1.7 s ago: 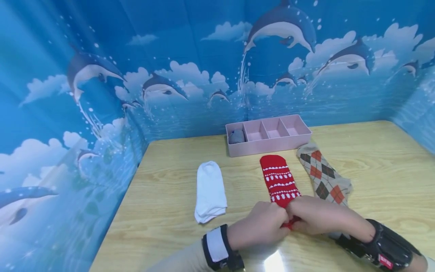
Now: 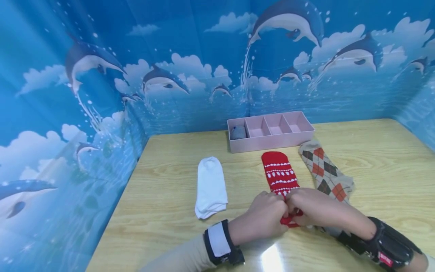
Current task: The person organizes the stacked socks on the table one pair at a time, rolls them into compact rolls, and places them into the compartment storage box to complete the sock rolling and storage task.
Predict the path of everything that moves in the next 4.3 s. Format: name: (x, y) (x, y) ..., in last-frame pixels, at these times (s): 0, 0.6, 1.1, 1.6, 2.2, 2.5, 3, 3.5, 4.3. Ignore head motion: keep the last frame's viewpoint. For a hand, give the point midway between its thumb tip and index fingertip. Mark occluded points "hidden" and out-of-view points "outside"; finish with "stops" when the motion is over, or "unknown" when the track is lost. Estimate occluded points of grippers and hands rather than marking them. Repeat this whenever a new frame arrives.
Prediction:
red patterned sock pair: (281, 185) (281, 182) (277, 180) (276, 179) (276, 178) (275, 177) (276, 176) (283, 175) (278, 178)
left hand: (282, 226) (282, 215) (279, 209) (277, 216) (274, 213) (273, 211) (273, 208) (271, 199) (280, 204)
right hand: (291, 222) (288, 214) (285, 212) (285, 205) (283, 207) (282, 205) (283, 209) (283, 201) (286, 202)

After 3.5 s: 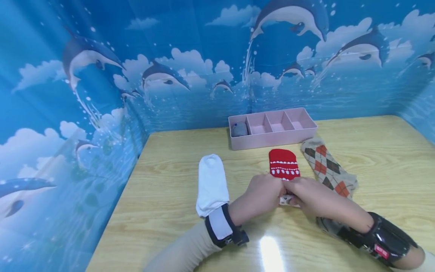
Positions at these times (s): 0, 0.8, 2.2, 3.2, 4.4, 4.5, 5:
left hand: (273, 198) (282, 202) (281, 197) (275, 198) (276, 196) (275, 197) (277, 199)

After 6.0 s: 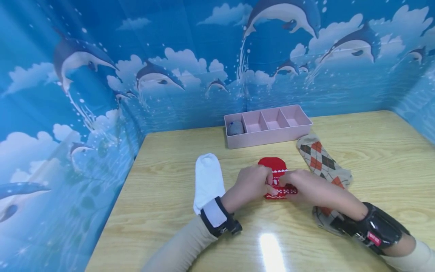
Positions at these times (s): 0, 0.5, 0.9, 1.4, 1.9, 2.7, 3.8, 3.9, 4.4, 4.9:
red patterned sock pair: (276, 178) (277, 178) (277, 177) (273, 179) (272, 178) (277, 179) (272, 187) (272, 187) (272, 187) (278, 190)

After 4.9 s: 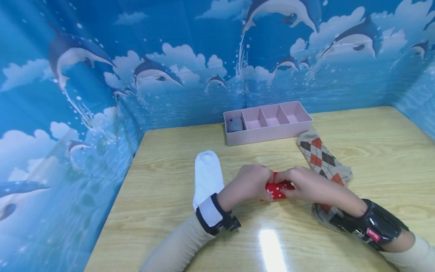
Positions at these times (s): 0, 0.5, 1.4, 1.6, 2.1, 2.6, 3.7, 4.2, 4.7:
left hand: (268, 193) (267, 193) (269, 187) (268, 187) (272, 186) (270, 184) stops

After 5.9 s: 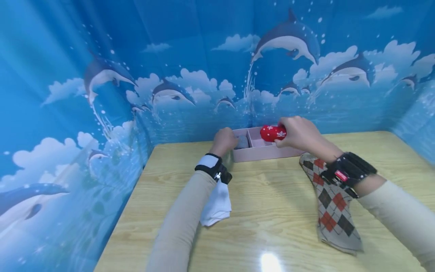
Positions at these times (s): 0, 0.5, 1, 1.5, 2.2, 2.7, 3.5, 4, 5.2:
red patterned sock pair: (273, 133) (257, 134) (254, 139) stops
white sock pair: (218, 202) (218, 202) (218, 202) (218, 202) (218, 202) (218, 202) (218, 202) (212, 200) (234, 186)
left hand: (234, 142) (232, 140) (232, 139) (233, 140) (233, 140) (233, 141) (229, 145) (222, 192) (232, 211)
right hand: (277, 138) (260, 137) (256, 140) (257, 143) (259, 141) (259, 139) (249, 147) (231, 179) (245, 213)

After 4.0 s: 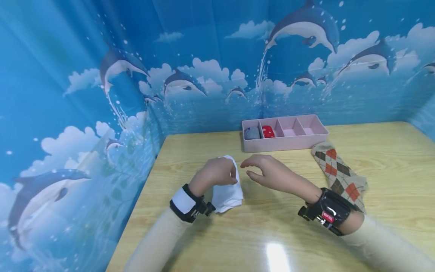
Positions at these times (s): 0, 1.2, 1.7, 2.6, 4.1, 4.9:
white sock pair: (228, 188) (248, 175) (246, 173) stops
left hand: (234, 182) (244, 200) (242, 192) (245, 199) (242, 191) (238, 187)
right hand: (244, 170) (257, 203) (256, 196) (254, 191) stops

